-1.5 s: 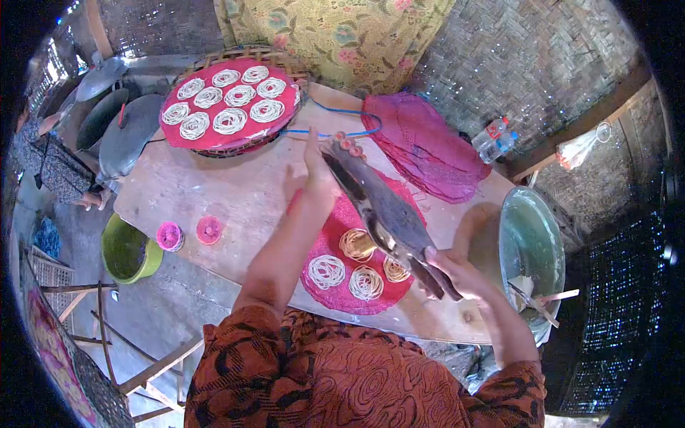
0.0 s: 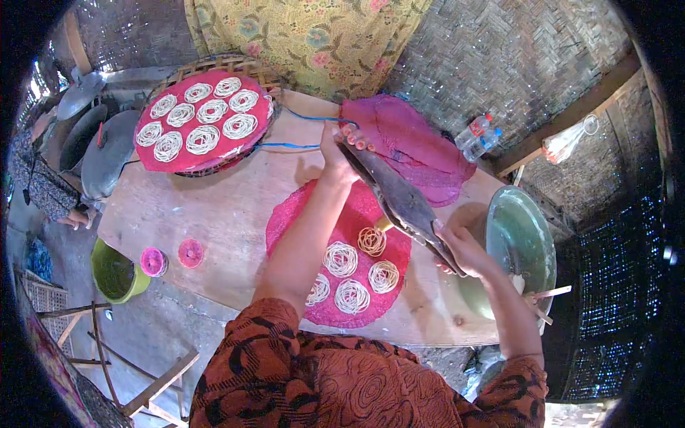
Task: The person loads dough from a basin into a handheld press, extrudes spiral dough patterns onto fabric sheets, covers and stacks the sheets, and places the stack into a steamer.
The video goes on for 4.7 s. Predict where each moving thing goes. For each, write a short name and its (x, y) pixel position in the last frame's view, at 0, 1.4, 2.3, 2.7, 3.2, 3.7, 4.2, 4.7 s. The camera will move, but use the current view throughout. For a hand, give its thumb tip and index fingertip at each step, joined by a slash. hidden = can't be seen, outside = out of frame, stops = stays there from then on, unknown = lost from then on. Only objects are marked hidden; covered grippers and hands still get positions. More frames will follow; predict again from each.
wooden press handle with plunger: (402, 201) (431, 216) (415, 215) (439, 196) (389, 350) (582, 325) (575, 259) (555, 253)
wooden press handle with brass barrel: (390, 218) (415, 233) (420, 233) (425, 234) (407, 366) (508, 293) (534, 235) (562, 222)
narrow dough knife with wooden handle: (535, 309) (535, 309) (535, 309) (535, 309) (535, 309) (535, 309) (535, 309) (551, 306)
left hand: (326, 119)/(342, 135) (369, 136)/(380, 152) (366, 141)/(375, 159) (422, 229)/(428, 169) (403, 373)/(423, 344) (497, 313)/(502, 305) (541, 249)/(551, 242) (566, 234)/(565, 227)
right hand: (437, 225)/(434, 249) (463, 233)/(457, 267) (442, 240)/(438, 260) (500, 264)/(474, 268) (437, 325)/(432, 303) (606, 277)/(620, 254) (596, 275)/(591, 269) (554, 310)/(550, 304)

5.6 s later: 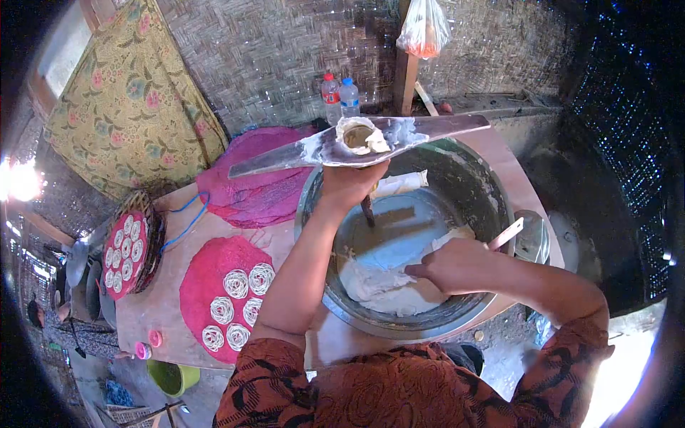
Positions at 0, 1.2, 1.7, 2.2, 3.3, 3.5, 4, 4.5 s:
wooden press handle with plunger: (387, 187) hidden (313, 257) hidden (278, 320) (223, 328) (137, 333) (125, 315)
wooden press handle with brass barrel: (359, 140) (377, 146) (365, 146) (408, 162) (192, 287) (191, 323) (168, 348) (141, 350)
narrow dough knife with wooden handle: (405, 278) (552, 270) (568, 282) (493, 189) (453, 294) stops
left hand: (379, 156)/(376, 139) (402, 175)/(388, 136) (401, 167)/(393, 140) (419, 155)/(420, 133) (210, 295)/(203, 279) (207, 335)/(198, 313) (182, 369)/(183, 350) (77, 307)/(82, 283)
right hand: (437, 278)/(413, 272) (587, 313)/(599, 280) (592, 331)/(603, 305) (515, 302)/(531, 262) (313, 338)/(263, 330) (218, 379)/(230, 301) (168, 380)/(140, 331) (187, 337)/(203, 352)

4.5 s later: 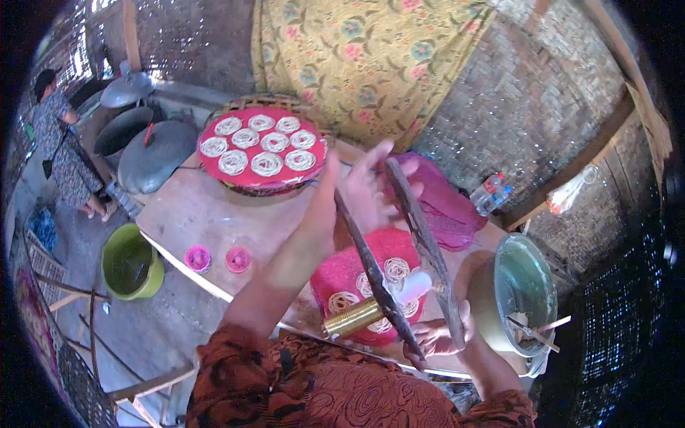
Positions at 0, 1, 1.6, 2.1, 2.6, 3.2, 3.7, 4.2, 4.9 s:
wooden press handle with plunger: (428, 251) (376, 227) (369, 235) (391, 219) (402, 213) (396, 218) (407, 209) (418, 205) (414, 205)
wooden press handle with brass barrel: (377, 297) (355, 249) (352, 254) (375, 238) (385, 230) (382, 232) (393, 221) (405, 218) (404, 218)
left hand: (353, 173)/(402, 164) (298, 157)/(316, 161) (304, 172)/(317, 180) (334, 156)/(347, 165) (331, 150)/(345, 157) (335, 160)/(346, 169) (354, 142)/(364, 152) (360, 144)/(370, 155) (364, 153)/(368, 162)
right hand: (462, 303)/(409, 322) (415, 258)/(399, 277) (401, 266)/(396, 287) (421, 243)/(405, 266) (433, 235)/(425, 260) (423, 242)/(420, 264) (435, 226)/(421, 250) (445, 219)/(439, 246) (438, 221)/(440, 245)

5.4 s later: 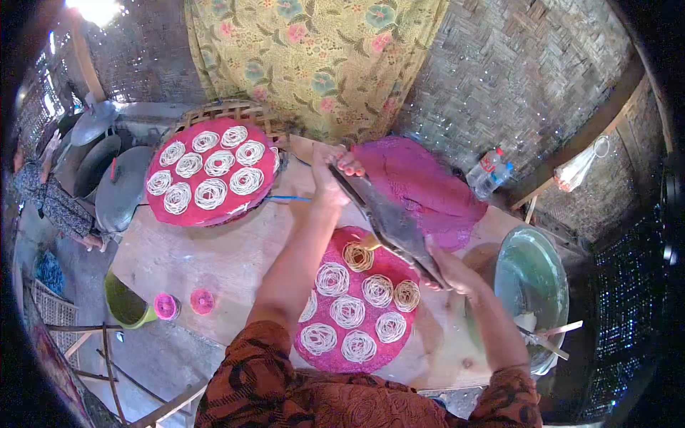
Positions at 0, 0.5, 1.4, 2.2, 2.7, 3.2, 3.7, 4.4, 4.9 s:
wooden press handle with plunger: (396, 225) (419, 237) (405, 232) (222, 380) (234, 389) (219, 388) (220, 393) (229, 396) (251, 414)
wooden press handle with brass barrel: (381, 239) (405, 254) (398, 246) (217, 394) (227, 403) (213, 401) (215, 406) (221, 407) (246, 425)
round pink fabric sheet with dough spirals: (351, 300) (351, 300) (351, 300) (351, 300) (346, 299) (372, 303) (379, 292) (382, 302) (389, 307)
left hand: (321, 148)/(338, 165) (349, 162)/(364, 179) (345, 162)/(356, 181) (79, 379)/(142, 399) (108, 388)/(167, 398) (99, 382)/(149, 393) (107, 383)/(160, 395) (124, 369)/(176, 381) (118, 392)/(171, 393)
right hand: (432, 241)/(421, 271) (455, 249)/(454, 284) (435, 250)/(436, 271) (415, 345)/(416, 341) (388, 361)/(389, 363) (438, 328)/(443, 325) (449, 266)/(452, 260) (316, 332)/(321, 324) (314, 399)/(316, 377)

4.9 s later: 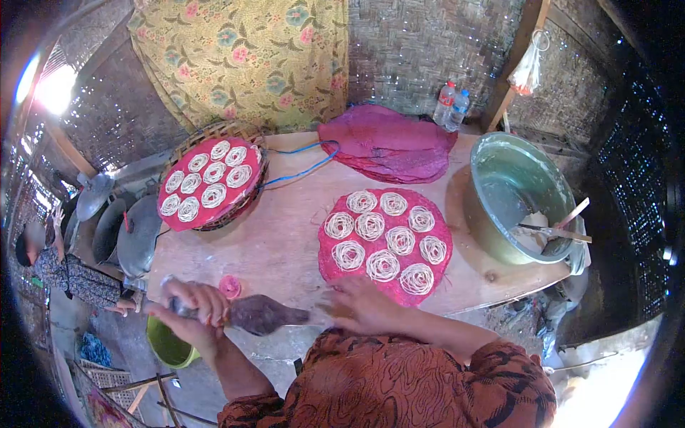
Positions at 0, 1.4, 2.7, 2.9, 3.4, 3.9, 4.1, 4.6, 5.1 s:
wooden press handle with plunger: (257, 312) (628, 220) (536, 177) (535, 177) (537, 181) (536, 181) (535, 181) hidden hidden
wooden press handle with brass barrel: (255, 327) (510, 212) (527, 142) (525, 141) (525, 146) (524, 145) (524, 146) (588, 137) (597, 168)
narrow dough knife with wooden handle: (555, 232) hidden (507, 227) (513, 230) (508, 223) (503, 216) (505, 219) (619, 199) (607, 178)
left hand: (144, 305)/(189, 300) (519, 232)/(522, 213) (539, 156)/(537, 145) (535, 156)/(536, 145) (539, 162)/(534, 150) (539, 158)/(533, 146) (539, 157)/(532, 145) (592, 146)/(592, 129) (594, 166)/(596, 156)
right hand: (332, 324)/(328, 302) (647, 160)/(651, 144) (531, 228)/(520, 225) (537, 229)/(522, 224) (523, 225)/(521, 225) (527, 214)/(527, 215) (530, 216)/(526, 215) (631, 221)/(624, 213) (617, 203)/(617, 186)

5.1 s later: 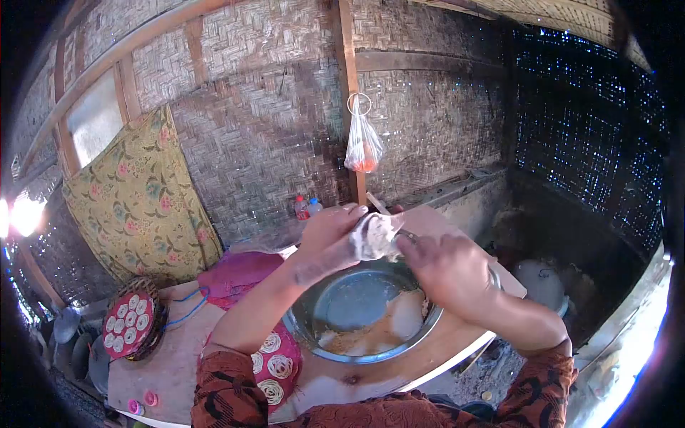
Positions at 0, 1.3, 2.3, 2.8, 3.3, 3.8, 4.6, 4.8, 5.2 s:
wooden press handle with plunger: hidden (238, 268) (234, 376) (206, 353) (198, 374) (176, 374) (200, 380) (208, 378) (185, 367)
wooden press handle with brass barrel: (372, 236) (202, 204) (260, 406) (197, 385) (199, 392) (177, 389) (201, 394) (207, 394) (188, 381)
narrow dough knife with wooden handle: (402, 235) (392, 312) stops
left hand: (365, 237)/(361, 223) (230, 212)/(221, 202) (273, 414)/(271, 394) (190, 402)/(192, 371) (167, 342)/(176, 346) (150, 335)/(155, 341) (171, 339)/(176, 348) (166, 342)/(170, 350) (144, 348)/(150, 354)
right hand: (423, 263)/(411, 241) (407, 303)/(406, 295) (253, 422)/(239, 361) (225, 411)/(239, 408) (214, 393)/(229, 409) (191, 397)/(211, 414) (218, 397)/(233, 414) (238, 382)/(230, 393) (210, 398)/(209, 395)

